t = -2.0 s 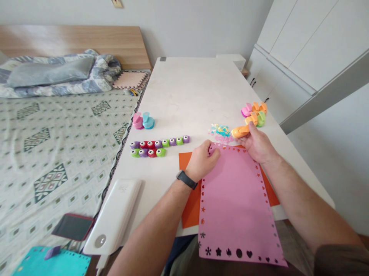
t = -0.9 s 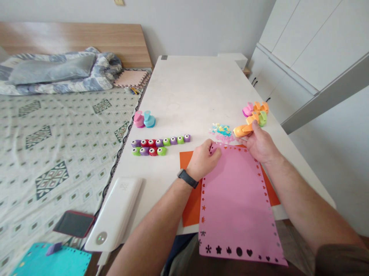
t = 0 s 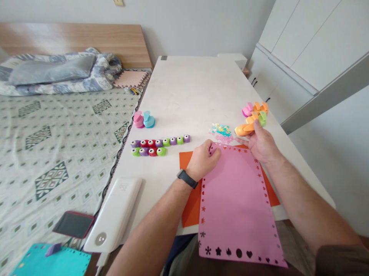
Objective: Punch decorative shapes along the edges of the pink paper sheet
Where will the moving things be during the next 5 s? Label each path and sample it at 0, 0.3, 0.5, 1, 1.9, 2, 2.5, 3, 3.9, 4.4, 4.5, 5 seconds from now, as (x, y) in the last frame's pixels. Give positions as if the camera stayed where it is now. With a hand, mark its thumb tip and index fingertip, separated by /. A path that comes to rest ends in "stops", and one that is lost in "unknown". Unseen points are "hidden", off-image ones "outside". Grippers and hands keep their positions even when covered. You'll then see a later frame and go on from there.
orange craft punch: (244, 130) (246, 129) (244, 130) (239, 130) (228, 131) (229, 130) (236, 129) (248, 126) (276, 122) (277, 120) (276, 119) (269, 118)
pink paper sheet: (237, 199) (237, 198) (237, 198) (238, 200) (238, 203) (238, 203) (236, 202) (241, 201) (241, 204) (241, 206) (241, 206) (239, 204)
right hand: (257, 120)/(249, 126) (259, 120)/(250, 126) (257, 121)/(248, 127) (247, 120)/(241, 127) (224, 122)/(229, 129) (227, 119)/(229, 127) (245, 118)/(237, 126) (262, 114)/(248, 123) (281, 112)/(274, 117) (272, 117)/(273, 120) (270, 116)/(272, 120) (273, 112)/(276, 113)

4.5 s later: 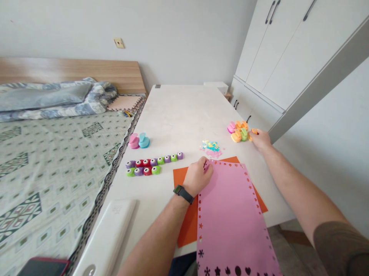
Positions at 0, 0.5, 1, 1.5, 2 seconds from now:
orange craft punch: (254, 134) (249, 134) (245, 135) stops
blue craft punch: (144, 141) (144, 141) (144, 141) (143, 142) (149, 130)
pink paper sheet: (232, 215) (230, 214) (228, 214) (225, 218) (222, 223)
right hand: (249, 132)/(251, 135) (251, 129)/(253, 129) (189, 131)/(191, 124) (133, 141)/(145, 137) (145, 130)/(152, 129)

